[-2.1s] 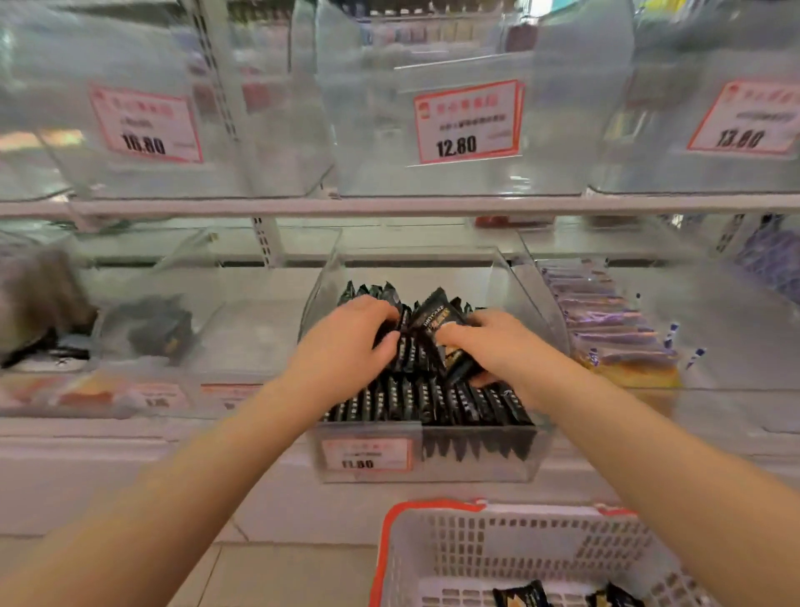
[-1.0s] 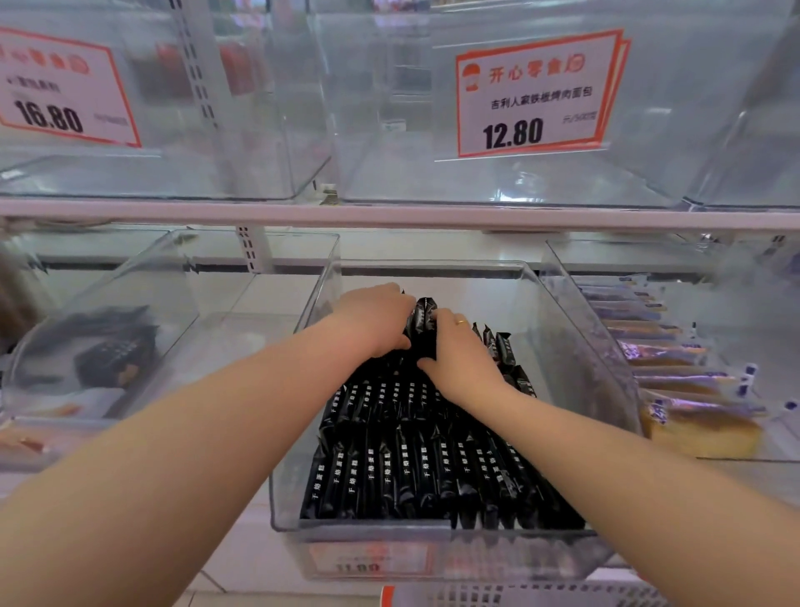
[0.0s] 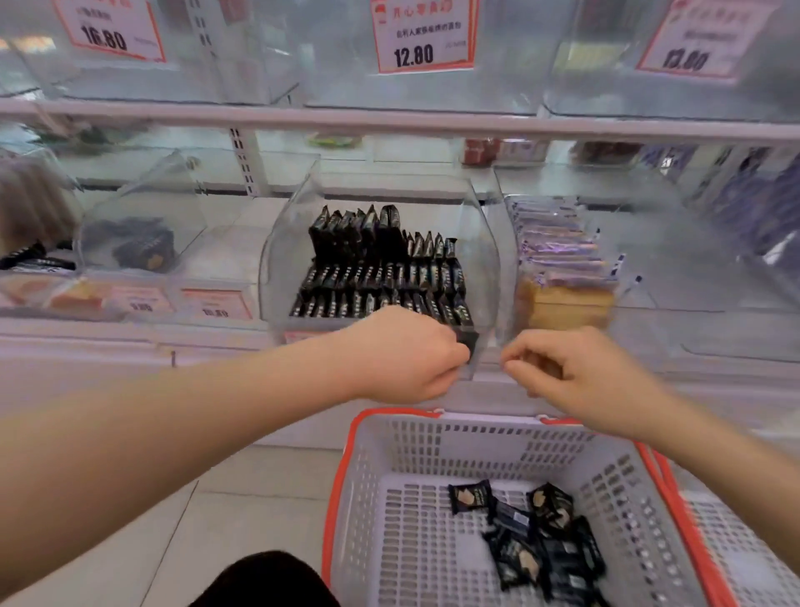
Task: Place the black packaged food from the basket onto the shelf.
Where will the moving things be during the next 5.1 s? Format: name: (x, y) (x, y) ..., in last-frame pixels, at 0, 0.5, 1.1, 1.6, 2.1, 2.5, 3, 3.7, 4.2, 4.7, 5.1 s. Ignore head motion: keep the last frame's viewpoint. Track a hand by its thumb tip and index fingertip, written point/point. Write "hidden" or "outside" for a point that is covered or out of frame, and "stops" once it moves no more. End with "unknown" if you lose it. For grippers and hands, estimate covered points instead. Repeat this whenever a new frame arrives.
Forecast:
black dry cake packet: (470, 497) (470, 497) (475, 492) (472, 505) (499, 539) (481, 549) (476, 523) (506, 543) (465, 538) (484, 514) (512, 483)
black dry cake packet: (520, 562) (520, 562) (506, 552) (528, 555) (512, 557) stops
black dry cake packet: (561, 554) (561, 554) (561, 554) (561, 554) (561, 554) (557, 556) (537, 515) (522, 525) (463, 528) (483, 492) (512, 458)
black dry cake packet: (569, 584) (569, 584) (569, 584) (569, 584) (569, 584) (569, 584) (569, 584) (558, 586) (550, 587) (550, 510) (618, 471)
left hand: (464, 367)/(453, 360) (497, 515)/(485, 516) (470, 508)/(471, 487) (474, 515)/(463, 487) (504, 535)/(511, 540) (487, 539)/(493, 534) (485, 521)/(485, 510) (508, 535)/(510, 514) (482, 532)/(458, 513) (492, 489)/(487, 485) (514, 452)/(519, 453)
right hand: (502, 368)/(500, 378) (574, 541)/(578, 550) (514, 556)/(514, 534) (525, 560)/(532, 564) (518, 560)/(507, 544) (564, 562)/(545, 523) (549, 514)/(540, 497) (530, 528)/(530, 528) (554, 579)/(538, 555) (545, 509)/(538, 495) (601, 469)/(589, 450)

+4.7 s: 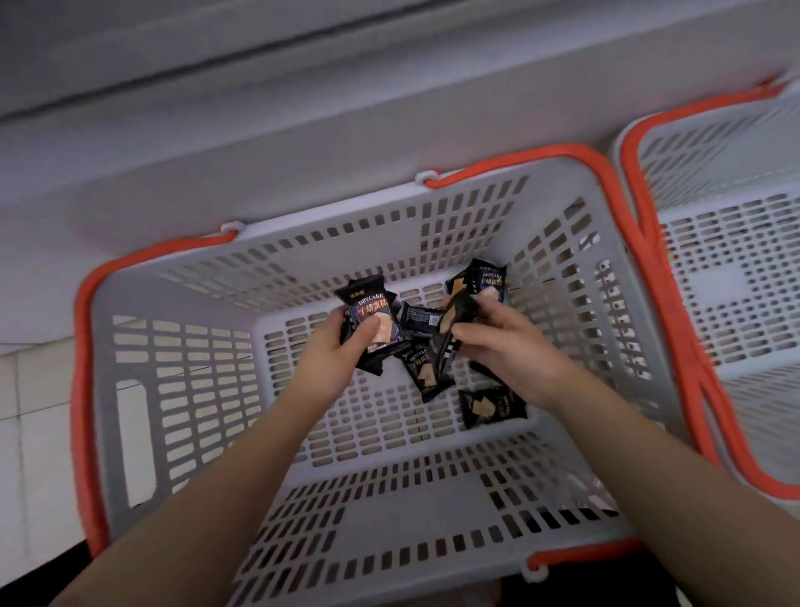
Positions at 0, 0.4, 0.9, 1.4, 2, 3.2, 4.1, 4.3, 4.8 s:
black dry cake packet: (374, 348) (364, 335) outside hidden hidden hidden hidden hidden hidden
black dry cake packet: (371, 318) (359, 291) hidden hidden hidden hidden hidden hidden hidden
black dry cake packet: (452, 332) (542, 312) hidden hidden hidden hidden hidden hidden hidden
left hand: (374, 316)/(373, 309) (351, 283)/(363, 280) unknown
right hand: (449, 326)/(439, 309) (505, 296)/(475, 257) unknown

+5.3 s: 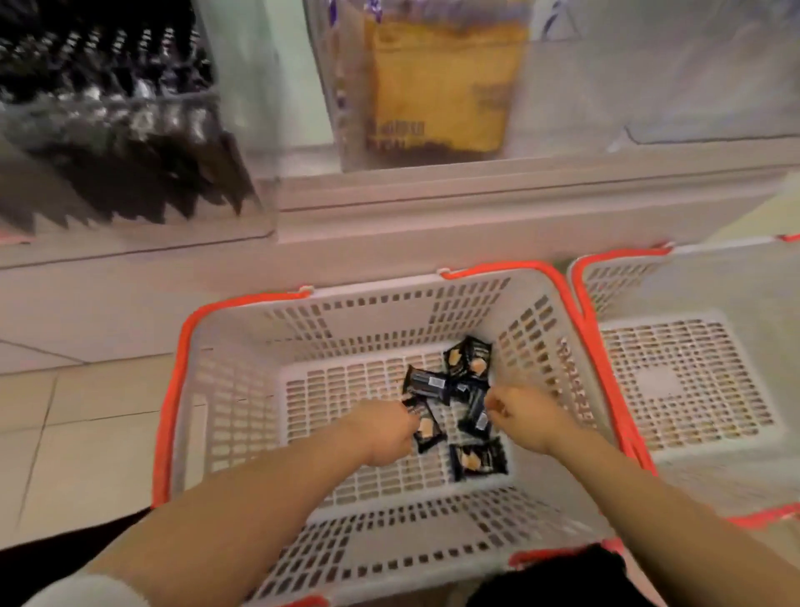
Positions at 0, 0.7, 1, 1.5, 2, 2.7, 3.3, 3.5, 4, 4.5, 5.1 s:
black dry cake packet: (424, 426) (422, 423) (418, 424) (390, 421) (413, 418) (386, 414) (397, 412) (393, 416) (399, 408) (376, 392) (352, 348)
black dry cake packet: (428, 384) (429, 386) (438, 399) (439, 404) (434, 429) (398, 407) (404, 405) (400, 409) (406, 403) (383, 386) (344, 350)
black dry cake packet: (456, 360) (456, 360) (456, 360) (456, 360) (456, 360) (442, 368) (417, 429) (417, 430) (410, 405) (380, 383) (339, 340)
black dry cake packet: (478, 358) (478, 358) (478, 358) (478, 358) (478, 358) (478, 358) (478, 358) (478, 358) (478, 354) (455, 364) (441, 349)
left hand: (408, 429)/(400, 432) (430, 423)/(406, 423) (427, 430)/(403, 420) (400, 406)/(396, 408) (409, 392)/(420, 393) (391, 413)/(387, 399) (407, 402)/(405, 403) (397, 401)/(397, 399) (412, 407)/(407, 393) (382, 382)/(381, 370) (343, 344)/(352, 334)
right hand: (488, 407)/(489, 410) (445, 396)/(436, 373) (455, 411)/(452, 390) (444, 402)/(435, 406) (434, 414)/(441, 429) (460, 373)/(464, 355) (419, 417)/(415, 406) (423, 417)/(416, 405) (468, 363)/(475, 350) (462, 374)/(465, 346) (435, 342)/(431, 337)

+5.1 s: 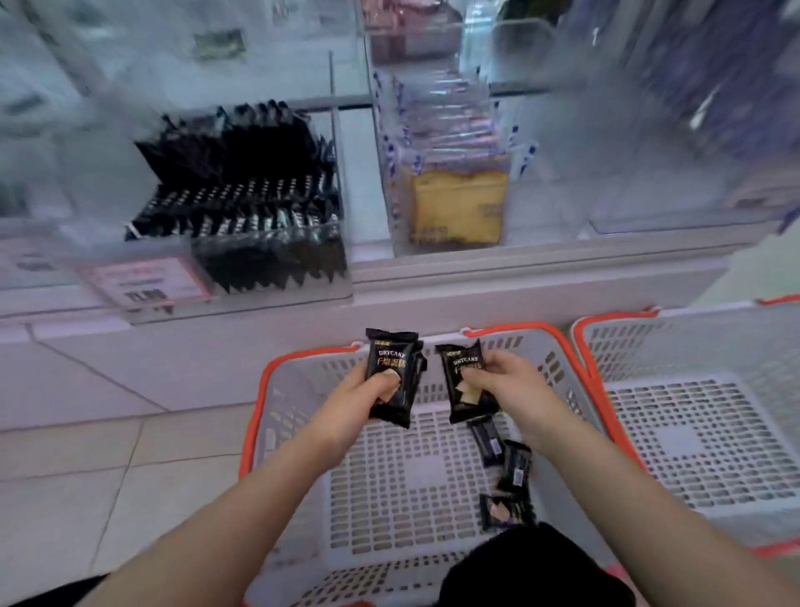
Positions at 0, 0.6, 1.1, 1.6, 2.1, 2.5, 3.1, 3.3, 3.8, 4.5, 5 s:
black dry cake packet: (400, 379) (242, 270) (88, 98) hidden hidden hidden hidden hidden hidden hidden hidden
black dry cake packet: (396, 377) (230, 268) (78, 102) hidden hidden hidden hidden hidden hidden hidden hidden
black dry cake packet: (391, 373) (213, 264) (69, 113) (155, 166) (162, 182) (157, 174) (157, 174) hidden hidden hidden hidden
black dry cake packet: (466, 379) (218, 262) outside hidden hidden hidden hidden hidden hidden hidden hidden
black dry cake packet: (515, 467) (515, 467) (515, 467) (515, 467) (515, 467) (515, 467) (515, 467) (515, 467) (510, 474) (511, 431) (475, 453)
black dry cake packet: (504, 511) (504, 511) (504, 511) (504, 511) (504, 511) (504, 511) (504, 511) (504, 511) (504, 511) (508, 507) (458, 438)
left hand: (395, 374)/(401, 368) (208, 272)/(265, 267) (45, 137)/(51, 109) (88, 209)/(71, 151) (93, 221)/(29, 151) outside/(13, 158) (423, 423)/(437, 411) (449, 471)/(453, 466) (467, 526)/(484, 502) (497, 516)/(504, 483) (450, 429)/(463, 436)
right hand: (462, 375)/(459, 371) (277, 247)/(266, 225) (43, 124)/(76, 111) (120, 190)/(182, 174) (148, 195)/(134, 143) (125, 170)/(125, 115) (506, 369)/(512, 384) (530, 432)/(533, 439) (514, 468)/(496, 459) (516, 416)/(502, 416) (470, 440)/(465, 435)

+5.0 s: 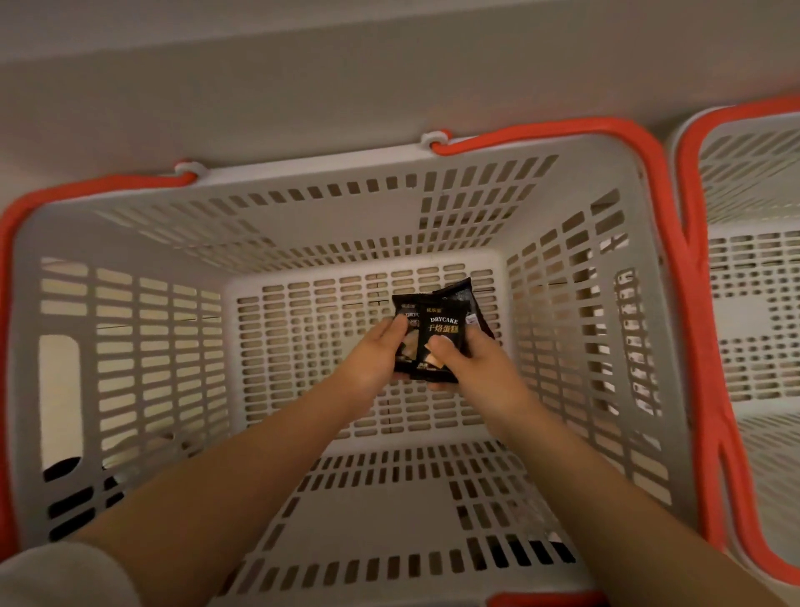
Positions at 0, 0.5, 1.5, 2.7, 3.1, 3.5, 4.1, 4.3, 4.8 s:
black dry cake packet: (441, 338) (360, 361) hidden hidden hidden hidden hidden hidden hidden
black dry cake packet: (411, 332) (348, 352) hidden hidden hidden hidden hidden hidden hidden
left hand: (403, 312)/(423, 322) (358, 339)/(341, 332) unknown
right hand: (430, 335)/(425, 325) (446, 319)/(461, 291) unknown

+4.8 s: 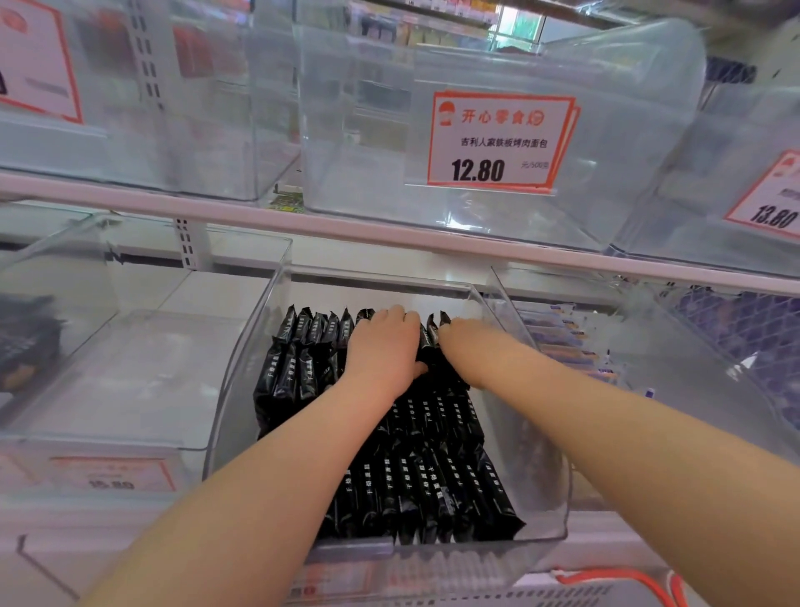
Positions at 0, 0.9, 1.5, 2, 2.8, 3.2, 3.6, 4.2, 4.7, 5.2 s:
left hand: (428, 355)/(409, 318) (364, 356)/(347, 323) (378, 368)/(358, 315) (322, 398)/(311, 353) (417, 505)/(394, 458) (411, 496)/(396, 446) (358, 512)/(351, 457) (332, 500)/(335, 448) (280, 504)/(290, 441) (374, 459)/(356, 454)
right hand: (464, 352)/(449, 335) (417, 352)/(401, 311) (410, 368)/(393, 311) (317, 423)/(318, 352) (421, 532)/(399, 449) (425, 531)/(422, 452) (456, 524)/(446, 460) (499, 494)/(470, 453) (376, 497)/(356, 463) (378, 473)/(394, 473)

